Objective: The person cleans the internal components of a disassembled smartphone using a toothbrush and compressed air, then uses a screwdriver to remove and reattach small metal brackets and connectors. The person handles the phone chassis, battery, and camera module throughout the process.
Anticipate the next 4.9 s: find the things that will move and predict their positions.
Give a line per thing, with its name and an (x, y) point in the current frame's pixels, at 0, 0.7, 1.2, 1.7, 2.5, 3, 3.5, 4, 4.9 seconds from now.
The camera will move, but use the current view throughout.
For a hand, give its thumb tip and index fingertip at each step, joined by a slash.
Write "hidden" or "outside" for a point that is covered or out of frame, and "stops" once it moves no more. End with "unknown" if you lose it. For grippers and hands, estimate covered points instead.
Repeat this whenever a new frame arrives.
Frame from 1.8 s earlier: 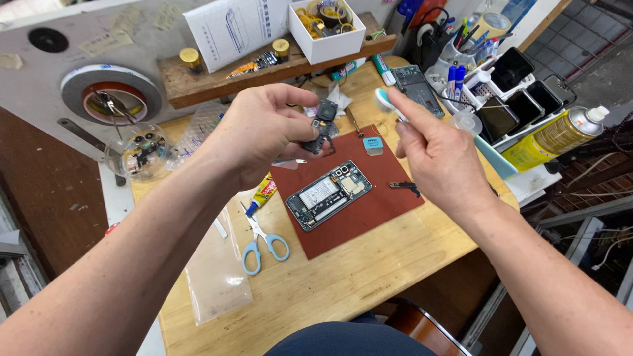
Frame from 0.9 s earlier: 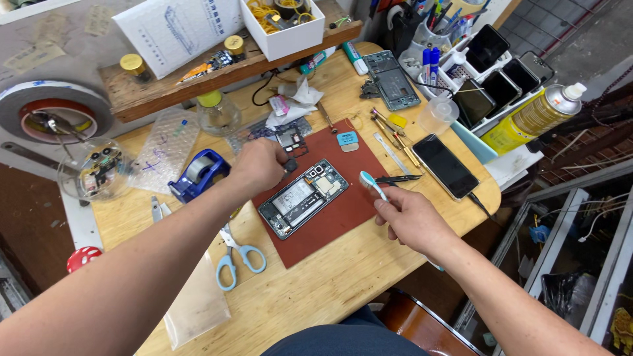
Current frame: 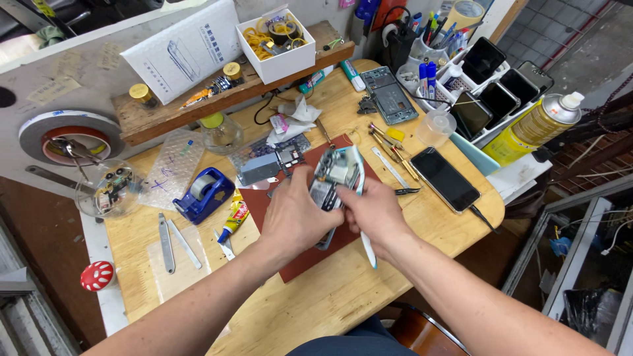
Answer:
white and teal toothbrush: (362, 213) (371, 172) (371, 166) (375, 164) (382, 133) (367, 149) (443, 125) (589, 128) (576, 128)
opened smartphone with exposed battery: (333, 188) (274, 123) (271, 120) (265, 102) (303, 124) (302, 133) (317, 134) (411, 136) (447, 116)
left hand: (339, 211)/(305, 169) (281, 131)/(292, 121) (283, 128)/(288, 120) (286, 125)/(291, 116) (287, 119)/(310, 118) (291, 121)/(313, 122) (306, 127)/(322, 130) (400, 133)/(412, 134) (434, 112)/(446, 116)
right hand: (337, 189)/(336, 195) (359, 181)/(348, 129) (372, 177)/(351, 138) (369, 174)/(350, 127) (374, 148)/(376, 93) (356, 163)/(353, 111) (431, 134)/(429, 103) (578, 126)/(581, 104) (567, 128)/(565, 107)

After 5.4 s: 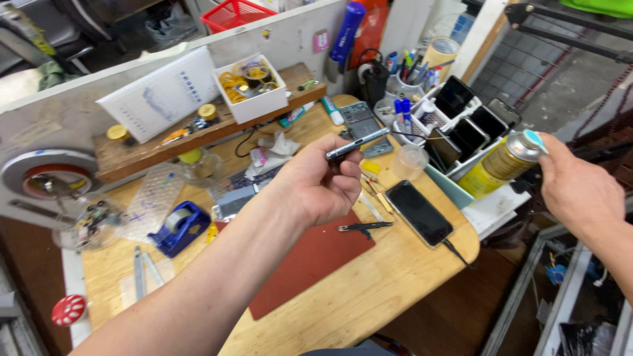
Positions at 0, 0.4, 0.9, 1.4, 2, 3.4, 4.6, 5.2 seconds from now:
white and teal toothbrush: (547, 156) (313, 156) (185, 215) (147, 236) (167, 185) (233, 149) (260, 181) (568, 164)
opened smartphone with exposed battery: (356, 145) (263, 159) (223, 170) (205, 176) (183, 174) (178, 171) (84, 117) (301, 126)
left hand: (350, 142)/(351, 153) (256, 155)/(255, 168) (212, 169)/(208, 179) (199, 177)/(192, 187) (177, 172)/(172, 182) (172, 162)/(178, 172) (124, 154)/(144, 130) (314, 152)/(327, 146)
right hand: (540, 158)/(538, 132) (319, 183)/(302, 123) (200, 212)/(151, 169) (176, 228)/(111, 190) (189, 207)/(115, 162) (243, 166)/(197, 107) (270, 197)/(242, 145) (557, 167)/(567, 142)

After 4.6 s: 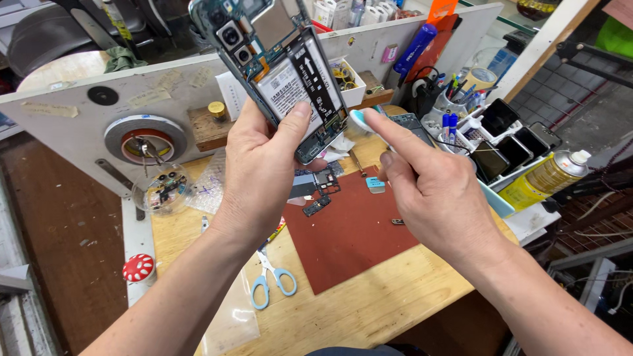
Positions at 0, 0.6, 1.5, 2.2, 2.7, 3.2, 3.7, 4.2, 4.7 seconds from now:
white and teal toothbrush: (386, 145) (607, 174) (603, 175) (516, 138) (450, 154) (434, 155) (437, 176) (441, 155) (439, 166)
opened smartphone with exposed battery: (277, 74) (396, 113) (504, 120) (433, 76) (381, 70) (355, 67) (356, 64) (355, 67) (354, 75)
left hand: (302, 106)/(309, 92) (408, 135)/(417, 132) (515, 136)/(521, 137) (446, 98)/(456, 98) (394, 101)/(405, 95) (373, 98)/(386, 87) (375, 100)/(387, 93) (373, 101)/(385, 91) (372, 108)/(382, 102)
right hand: (392, 159)/(376, 114) (596, 177)/(604, 157) (578, 172)/(575, 157) (480, 157)/(476, 133) (442, 164)/(431, 137) (429, 167)/(422, 135) (415, 180)/(402, 151) (423, 169)/(418, 135) (414, 178)/(397, 146)

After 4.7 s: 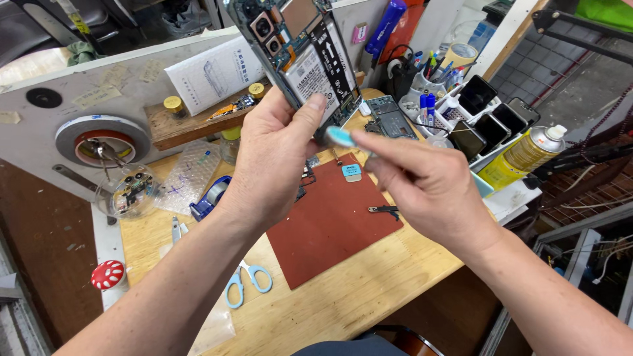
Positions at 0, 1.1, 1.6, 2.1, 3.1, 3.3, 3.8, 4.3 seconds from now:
white and teal toothbrush: (376, 156) (407, 208) (401, 194) (396, 199) stops
opened smartphone with exposed battery: (299, 61) (329, 220) (333, 221) (325, 229) (325, 229) (326, 230) (333, 218) (343, 212)
small black speaker module: (295, 196) (295, 196) (295, 196) (296, 194) (314, 235) (332, 234) (343, 220) (326, 222)
black tweezers: (384, 209) (391, 200) (396, 186) stops
left hand: (319, 96)/(331, 89) (332, 250)/(313, 199) (331, 239)/(312, 203) (299, 197)/(287, 195) (283, 244)/(283, 231) (302, 266)/(283, 223) (312, 254)/(297, 226) (302, 221)/(307, 207)
right hand: (371, 167)/(351, 135) (400, 208)/(397, 198) (394, 192)/(396, 180) (357, 196)/(355, 188) (325, 242)/(324, 238) (338, 239)/(338, 235) (350, 225)/(350, 222) (336, 226)/(334, 221)

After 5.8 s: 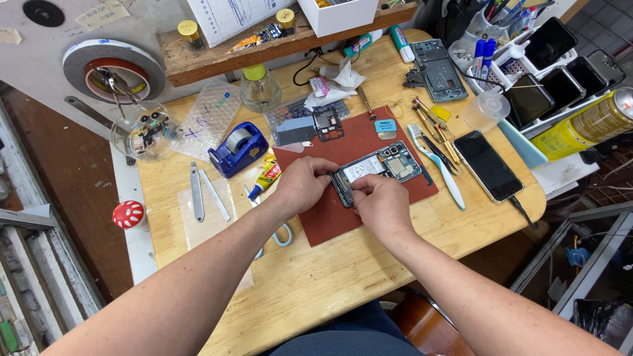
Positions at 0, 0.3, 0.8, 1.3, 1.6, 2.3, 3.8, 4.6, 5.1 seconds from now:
left hand: (329, 179)/(335, 170) (336, 179)/(335, 171) (335, 177)/(335, 172) (334, 177)/(331, 171) (334, 175)/(330, 172) (336, 174)/(328, 173) (337, 174)/(327, 178) (341, 186)/(324, 172) (336, 207)/(334, 173)
right hand: (352, 192)/(349, 189) (351, 194)/(351, 191) (351, 193)/(350, 191) (349, 195)/(351, 190) (345, 203)/(350, 192) (354, 196)/(360, 201) (349, 201)/(367, 207) (352, 198)/(365, 204) (344, 213)/(354, 199)

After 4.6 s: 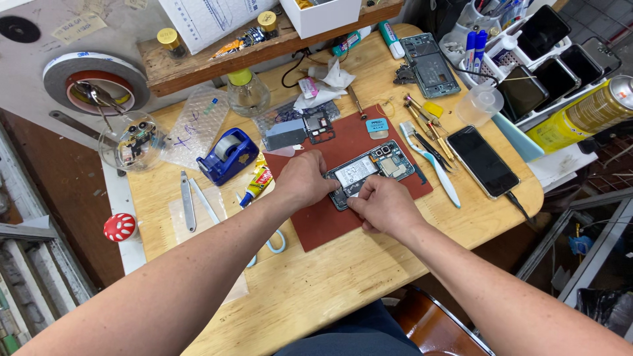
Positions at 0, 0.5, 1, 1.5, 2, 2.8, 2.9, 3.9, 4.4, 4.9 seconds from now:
small black speaker module: (336, 193) (335, 189) (334, 186) (314, 172) (310, 201) (311, 202) (310, 201) (311, 203) (309, 197) (334, 184)
left hand: (337, 188)/(319, 174) (333, 209)/(329, 174) (333, 198)/(329, 175) (306, 157)/(305, 156) (311, 185)/(318, 173) (312, 188)/(320, 174) (311, 188)/(320, 174) (311, 189)/(318, 174) (311, 182)/(313, 177) (329, 168)/(329, 169)
right hand: (348, 200)/(361, 206) (340, 216)/(350, 201) (338, 204)/(345, 203) (363, 199)/(367, 199) (353, 205)/(365, 204) (352, 215)/(347, 205) (352, 207)/(351, 199) (336, 190)/(332, 173) (352, 195)/(353, 189) (349, 199)/(350, 193)

